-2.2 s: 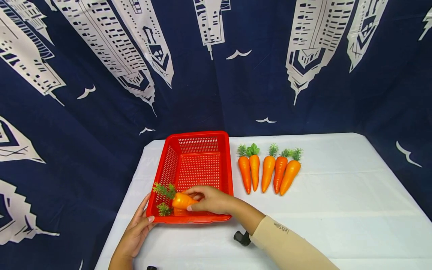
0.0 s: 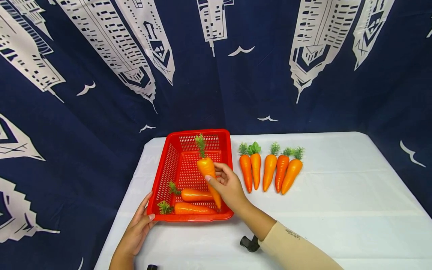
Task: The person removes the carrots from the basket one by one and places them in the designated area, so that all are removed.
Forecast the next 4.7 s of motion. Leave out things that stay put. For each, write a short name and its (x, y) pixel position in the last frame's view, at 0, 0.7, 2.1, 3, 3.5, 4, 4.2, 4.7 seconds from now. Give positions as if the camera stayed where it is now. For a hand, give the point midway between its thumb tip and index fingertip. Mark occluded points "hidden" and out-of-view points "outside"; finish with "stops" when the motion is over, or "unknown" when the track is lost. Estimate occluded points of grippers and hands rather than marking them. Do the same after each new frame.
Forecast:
light orange toy carrot: (211, 180) (220, 179) (243, 172) (263, 173) (272, 172) (282, 172) (285, 172) (294, 174)
right hand: (212, 171) (223, 169) (247, 163) (268, 163) (278, 162) (288, 162) (292, 163) (301, 164)

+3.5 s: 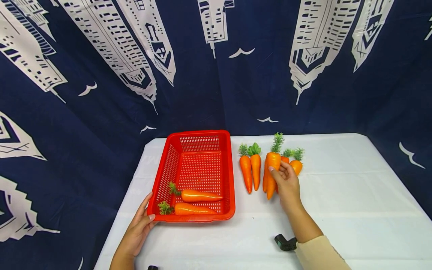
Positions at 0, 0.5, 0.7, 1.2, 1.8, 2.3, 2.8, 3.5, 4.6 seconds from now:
light orange toy carrot: (272, 173) (282, 172) (285, 173) (293, 175) (298, 176) (302, 178) (303, 179) (295, 176) (285, 173)
right hand: (278, 163) (288, 163) (292, 164) (301, 165) (306, 168) (310, 171) (313, 173) (303, 172) (293, 170)

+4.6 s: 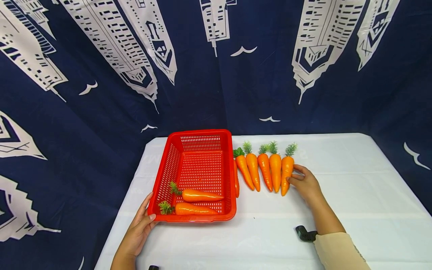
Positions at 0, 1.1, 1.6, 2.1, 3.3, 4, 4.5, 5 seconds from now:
right hand: (295, 171) (293, 163) (278, 165) (262, 168) (223, 189) (206, 199) (200, 204) (198, 211)

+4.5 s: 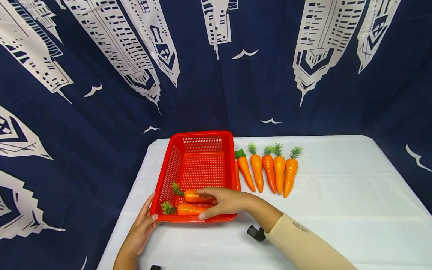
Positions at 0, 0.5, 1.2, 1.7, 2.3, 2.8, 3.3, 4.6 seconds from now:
deep orange ridged toy carrot: (195, 211) (195, 211) (195, 211) (194, 210) (192, 210) (192, 210) (186, 206) (187, 187)
right hand: (202, 205) (199, 211) (199, 211) (198, 212) (199, 214) (199, 211) (197, 206) (201, 188)

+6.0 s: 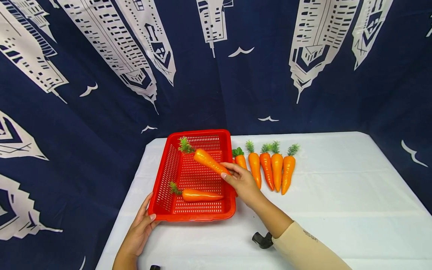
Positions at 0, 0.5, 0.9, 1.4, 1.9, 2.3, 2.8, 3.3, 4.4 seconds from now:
deep orange ridged toy carrot: (212, 164) (227, 160) (242, 159) (259, 157) (276, 158) (289, 162) (302, 166) (305, 169) (298, 171)
right hand: (225, 168) (241, 167) (254, 165) (271, 164) (288, 167) (299, 170) (311, 172) (314, 175) (304, 174)

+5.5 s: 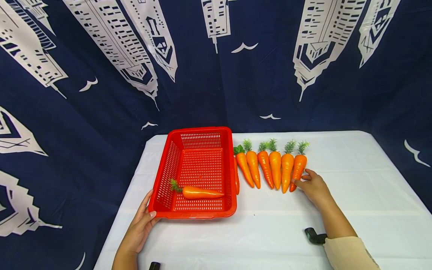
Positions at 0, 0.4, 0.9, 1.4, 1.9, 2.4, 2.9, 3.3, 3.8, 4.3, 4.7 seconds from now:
right hand: (305, 175) (308, 172) (307, 166) (301, 163) (292, 164) (282, 166) (271, 170) (260, 175) (249, 178) (236, 183) (225, 186)

